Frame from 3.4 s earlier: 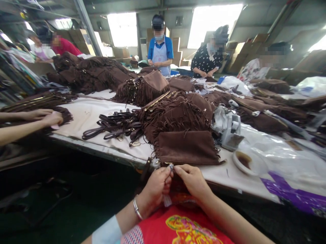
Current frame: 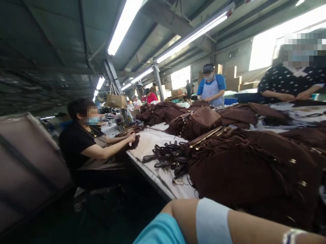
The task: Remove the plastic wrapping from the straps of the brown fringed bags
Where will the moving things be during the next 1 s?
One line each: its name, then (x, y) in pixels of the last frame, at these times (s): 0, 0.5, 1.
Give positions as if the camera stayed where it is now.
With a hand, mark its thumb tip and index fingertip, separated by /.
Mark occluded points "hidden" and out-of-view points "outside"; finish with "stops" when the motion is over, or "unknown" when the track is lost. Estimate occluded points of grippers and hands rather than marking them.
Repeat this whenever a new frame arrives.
brown fringed bag: (250, 178) (250, 178) (226, 178)

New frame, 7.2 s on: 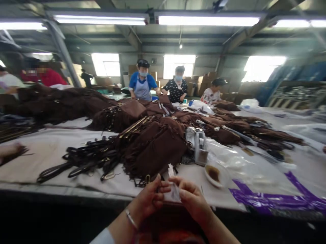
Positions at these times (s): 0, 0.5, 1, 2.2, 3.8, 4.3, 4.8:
white wrapping strip: (174, 184) (169, 196) (172, 193) (167, 196) (170, 203) (166, 207) (164, 208)
left hand: (160, 175)/(166, 184) (161, 182)/(158, 185) (165, 182)/(160, 186) unknown
right hand: (182, 193)/(184, 199) (180, 197)/(182, 203) (184, 189)/(185, 193) (171, 183)/(173, 186) (170, 194)/(173, 203) (166, 199)/(167, 207) (161, 193)/(161, 201)

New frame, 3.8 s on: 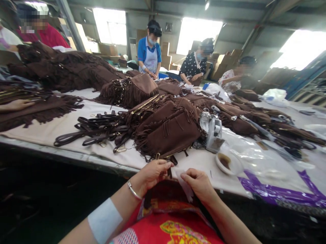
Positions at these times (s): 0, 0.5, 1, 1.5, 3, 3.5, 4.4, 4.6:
brown fringed bag: (168, 133) (169, 132) (168, 132) (167, 133) (169, 135) (171, 135) (173, 139) (173, 139)
white wrapping strip: (183, 182) (179, 184) (177, 185) (174, 184) (167, 180) (163, 189) (160, 191) (161, 193)
left hand: (173, 164)/(171, 167) (176, 161)/(171, 167) (175, 165)/(172, 170) (162, 161)/(165, 163) (170, 162)/(170, 165) (166, 166)/(166, 172) (163, 170)/(166, 173) (163, 171)/(167, 173)
right hand: (183, 174)/(185, 182) (179, 177)/(179, 185) (175, 172)/(173, 178) (170, 163)/(172, 172) (174, 157)/(171, 157) (165, 172)/(166, 171) (166, 169)/(160, 168) (165, 170)/(160, 171)

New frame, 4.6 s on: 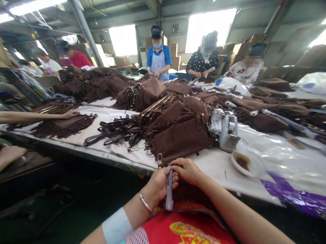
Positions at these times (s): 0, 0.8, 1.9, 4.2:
brown fringed bag: (181, 137) (178, 139) (179, 141) (174, 144)
white wrapping strip: (170, 188) (165, 184) (166, 190) (166, 165)
left hand: (172, 168)/(175, 170) (172, 169)/(171, 173) (170, 168)/(169, 176) (167, 166)/(169, 167)
right hand: (173, 167)/(169, 168) (172, 165)/(170, 168) (173, 168)/(172, 172) (235, 133)/(234, 137)

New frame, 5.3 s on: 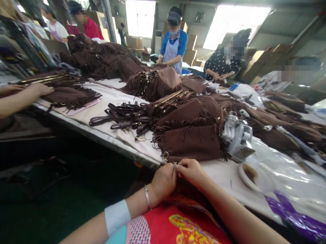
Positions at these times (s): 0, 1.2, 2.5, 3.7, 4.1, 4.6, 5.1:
brown fringed bag: (190, 141) (193, 144) (191, 148) (191, 148) (192, 149) (195, 148) (199, 115)
white wrapping strip: (175, 166) (171, 192) (179, 177) hidden (176, 196) (174, 191) (196, 189)
left hand: (176, 169)/(176, 174) (178, 170)/(179, 177) (184, 180)/(185, 191) (181, 192)/(182, 192) (171, 177)/(171, 181) (176, 181)/(173, 185) (191, 182)/(186, 183)
right hand: (176, 166)/(178, 172) (181, 173)/(180, 171) (178, 176)/(183, 180) (181, 175)/(182, 183) (191, 172)/(191, 185) (207, 151)/(206, 150) (218, 124)/(214, 114)

